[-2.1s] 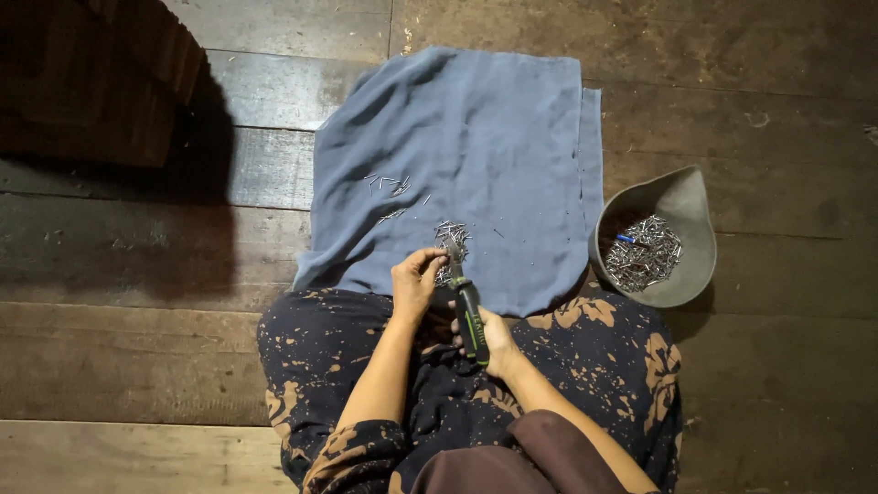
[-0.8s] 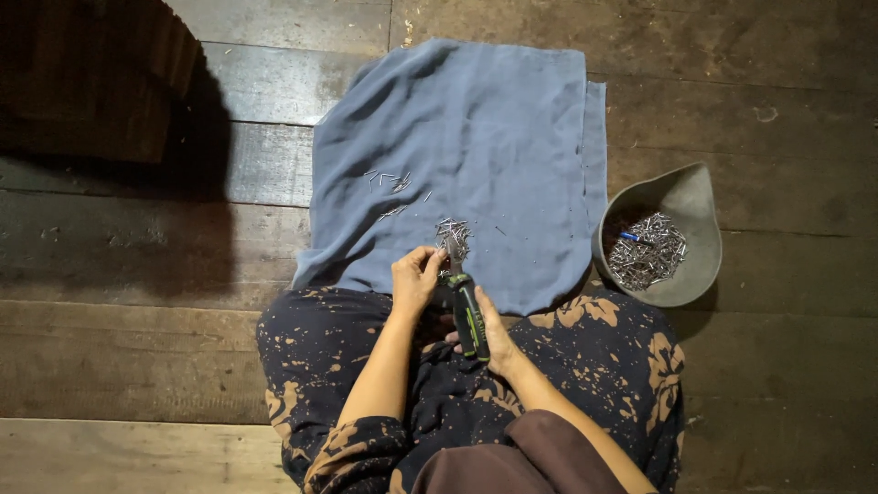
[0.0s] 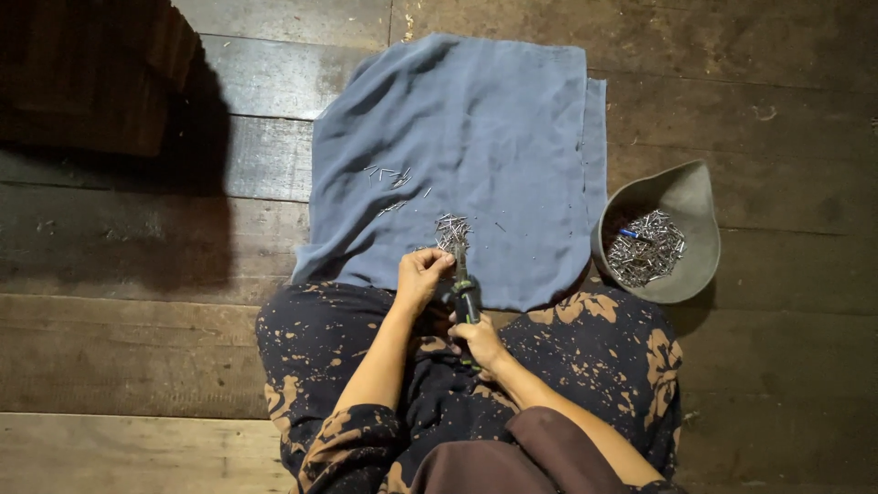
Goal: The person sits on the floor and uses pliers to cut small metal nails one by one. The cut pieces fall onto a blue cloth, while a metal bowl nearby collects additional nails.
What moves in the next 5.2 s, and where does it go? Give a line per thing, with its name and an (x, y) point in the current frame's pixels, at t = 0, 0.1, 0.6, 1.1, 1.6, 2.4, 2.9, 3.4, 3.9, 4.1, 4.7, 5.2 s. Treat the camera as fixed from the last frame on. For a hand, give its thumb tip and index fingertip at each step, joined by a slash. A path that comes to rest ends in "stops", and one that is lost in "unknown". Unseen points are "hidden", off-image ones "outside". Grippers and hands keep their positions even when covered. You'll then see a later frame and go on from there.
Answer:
black and green cutting pliers: (466, 299) (467, 300) (469, 289) (464, 292) (465, 293) (465, 297) (465, 294) (473, 291) (502, 287) (495, 288) (486, 283) (488, 284)
small metal nail: (454, 257) (454, 257) (441, 250) (444, 244) (449, 246) (457, 253) (453, 250) (452, 248) (471, 241) stops
left hand: (452, 257)/(452, 259) (452, 257)/(451, 259) (449, 249)/(450, 253) (451, 249)/(448, 246) (447, 249)/(445, 244) (456, 254)/(456, 254) (452, 250)/(452, 247) (459, 248)/(459, 254) (465, 238)/(469, 241) (461, 236)/(465, 241) (476, 242)/(475, 249) (469, 234)/(470, 246)
right hand: (449, 331)/(450, 320) (450, 329)/(450, 320) (471, 305)/(476, 282) (462, 299)/(460, 289) (480, 284)/(449, 299) (446, 312)/(452, 322) (471, 290)/(459, 299) (471, 306)/(480, 279) (502, 291)/(503, 287) (498, 294)/(500, 286) (486, 288)/(490, 282) (496, 285)/(478, 290)

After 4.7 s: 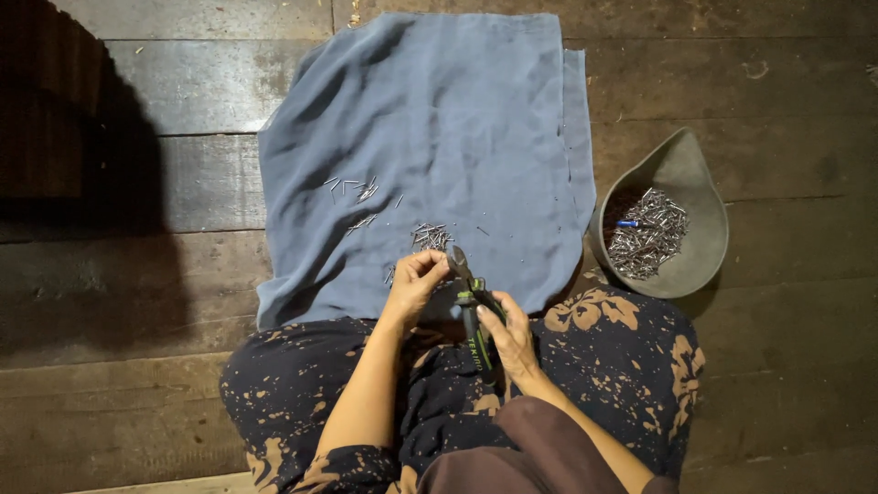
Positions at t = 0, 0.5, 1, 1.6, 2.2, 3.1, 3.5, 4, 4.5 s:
left hand: (457, 260)/(457, 267) (448, 252)/(450, 265) (455, 257)/(453, 249) (461, 265)/(458, 258) (459, 264)/(460, 265) (452, 260)/(454, 268) (446, 255)/(449, 259) (446, 253)/(446, 250) (456, 261)/(457, 258)
right hand: (474, 308)/(477, 298) (485, 304)/(465, 308) (490, 302)/(459, 305) (468, 310)/(456, 334) (453, 330)/(454, 333) (477, 313)/(479, 291) (470, 320)/(471, 303) (475, 313)/(458, 306) (457, 311)/(454, 322)

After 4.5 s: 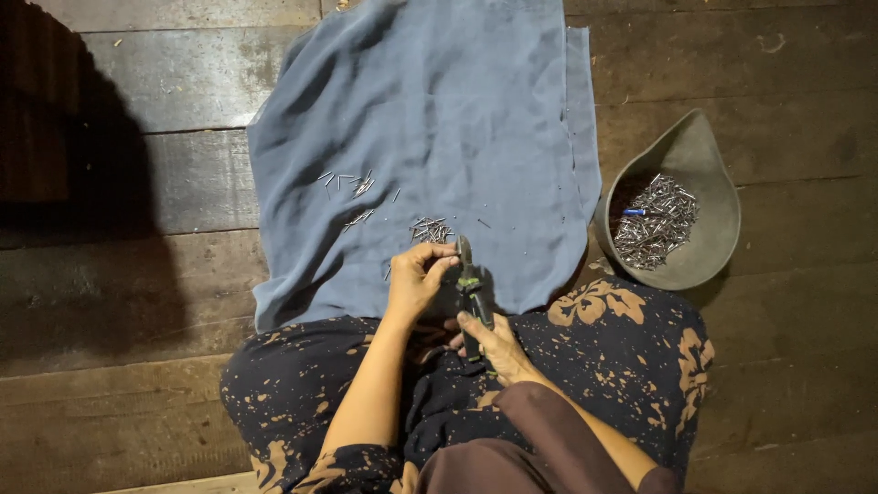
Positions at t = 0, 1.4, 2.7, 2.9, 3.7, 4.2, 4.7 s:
right hand: (458, 309)/(455, 319) (470, 320)/(483, 288) (449, 330)/(476, 283) (451, 327)/(475, 287) (485, 302)/(460, 305) (472, 310)/(465, 311) (488, 285)/(454, 302)

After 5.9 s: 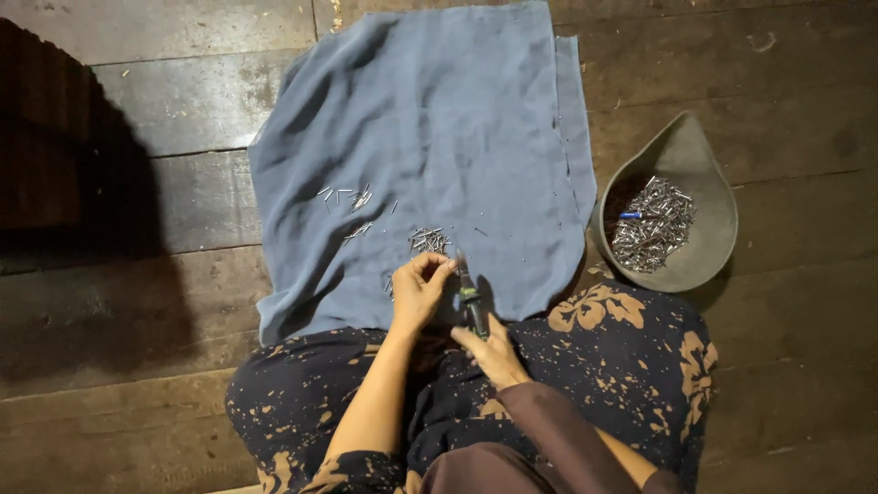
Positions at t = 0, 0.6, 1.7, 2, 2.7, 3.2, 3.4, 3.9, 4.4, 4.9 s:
small metal nail: (454, 261) (432, 250) hidden hidden hidden hidden hidden hidden hidden hidden
small metal nail: hidden hidden (426, 248) (424, 246) (442, 253) (449, 255) stops
left hand: (451, 262)/(451, 265) (426, 250)/(431, 252) (429, 255)/(418, 238) (423, 250)/(413, 238) (444, 259)/(434, 247) (448, 261)/(439, 246) (449, 260)/(438, 247) (457, 267)/(443, 244) (451, 259)/(449, 252) (452, 257)/(450, 255)
right hand: (454, 331)/(461, 328) (486, 313)/(480, 301) (478, 310)/(477, 306) (467, 310)/(476, 293) (471, 314)/(480, 293) (484, 313)/(464, 304) (485, 317)/(462, 305) (487, 312)/(460, 307) (480, 318)/(459, 309) (480, 318)/(468, 310)

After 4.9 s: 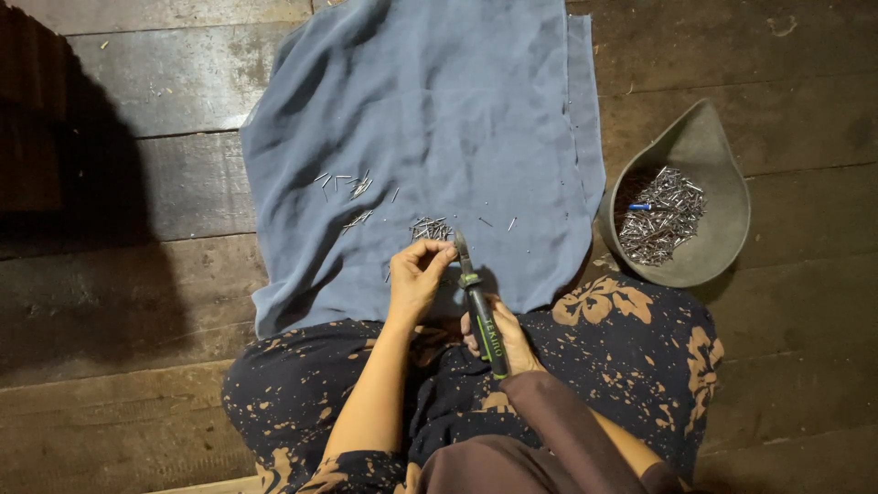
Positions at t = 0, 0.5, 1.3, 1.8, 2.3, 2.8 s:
black and green cutting pliers: (475, 294) (474, 294) (475, 294) (473, 300) (497, 285) (492, 286)
left hand: (456, 248)/(454, 246) (454, 247)/(453, 248) (467, 259)/(460, 251) (460, 253)/(459, 256) (434, 244)/(435, 242) (429, 251)/(429, 248)
right hand: (482, 310)/(471, 302) (482, 301)/(462, 302) (459, 314)/(458, 324) (453, 339)/(456, 325) (474, 311)/(476, 304) (471, 312)/(474, 305)

